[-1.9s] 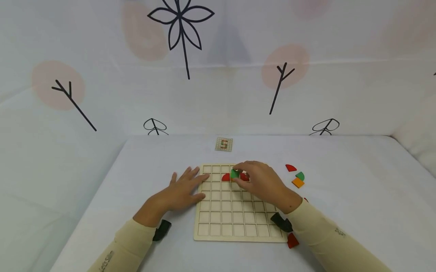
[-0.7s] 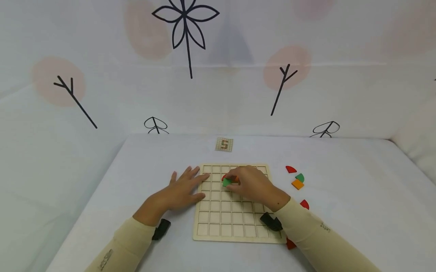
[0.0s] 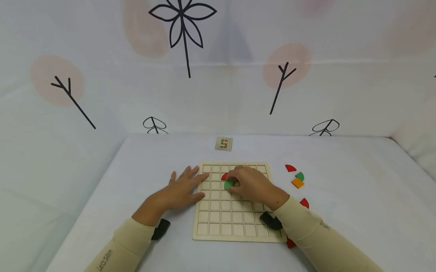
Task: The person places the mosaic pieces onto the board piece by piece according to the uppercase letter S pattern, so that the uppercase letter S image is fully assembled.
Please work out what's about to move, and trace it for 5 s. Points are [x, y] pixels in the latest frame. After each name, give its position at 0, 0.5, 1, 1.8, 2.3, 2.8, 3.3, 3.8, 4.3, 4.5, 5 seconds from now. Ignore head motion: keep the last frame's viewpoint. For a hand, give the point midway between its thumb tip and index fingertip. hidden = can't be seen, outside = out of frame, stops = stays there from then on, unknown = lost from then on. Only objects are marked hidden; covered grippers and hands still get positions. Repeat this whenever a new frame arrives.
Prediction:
right hand: [232, 187] [232, 187] [233, 188] [232, 190] [234, 187] [269, 180] [297, 177] [303, 174] [303, 175] [303, 179] [304, 181]

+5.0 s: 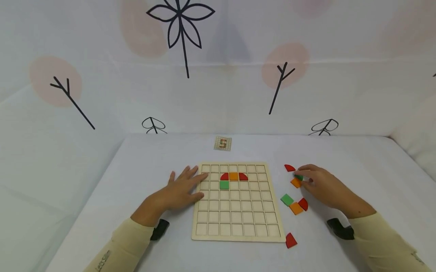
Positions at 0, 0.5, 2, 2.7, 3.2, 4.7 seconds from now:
green quarter-circle mosaic piece: [300, 178] [302, 179] [300, 183] [291, 179] [268, 173] [225, 176]
right hand: [303, 181] [306, 184] [306, 188] [292, 183] [270, 177] [228, 177]

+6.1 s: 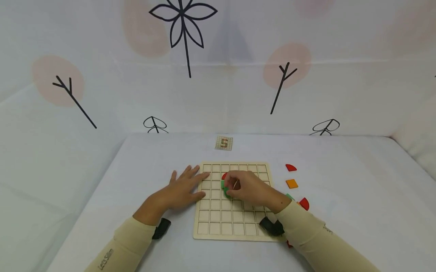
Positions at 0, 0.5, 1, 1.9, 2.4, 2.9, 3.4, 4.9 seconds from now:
right hand: [232, 192] [231, 194] [233, 195] [231, 197] [231, 197] [234, 182] [264, 175] [294, 178]

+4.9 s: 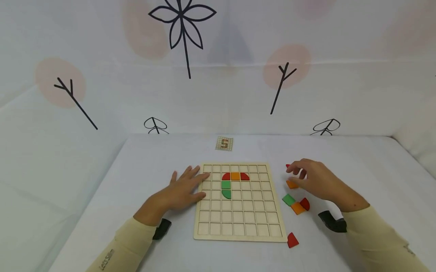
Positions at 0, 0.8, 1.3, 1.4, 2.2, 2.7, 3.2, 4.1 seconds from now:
orange square mosaic piece: [292, 184] [291, 184] [289, 184] [289, 184] [284, 183] [282, 182] [273, 178] [241, 176]
right hand: [294, 179] [296, 188] [295, 189] [294, 189] [289, 186] [287, 184] [277, 182] [243, 179]

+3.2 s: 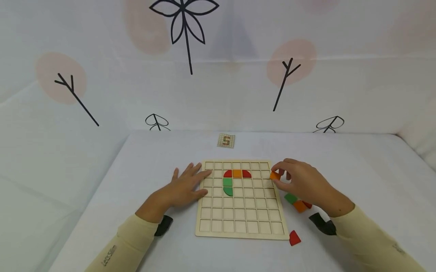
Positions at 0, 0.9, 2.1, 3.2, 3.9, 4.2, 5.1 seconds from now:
orange square mosaic piece: [275, 176] [244, 174] [239, 191] stops
right hand: [280, 180] [245, 177] [243, 195] stops

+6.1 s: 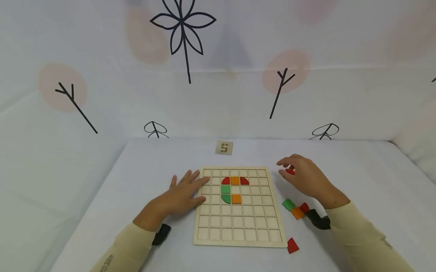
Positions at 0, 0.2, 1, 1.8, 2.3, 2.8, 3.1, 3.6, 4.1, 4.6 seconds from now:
red quarter-circle mosaic piece: [290, 172] [290, 172] [291, 172] [291, 172] [290, 173] [286, 172] [275, 173] [259, 188] [254, 193] [253, 195]
right hand: [285, 171] [291, 170] [297, 172] [296, 175] [297, 176] [292, 176] [279, 175] [262, 190] [258, 196] [257, 197]

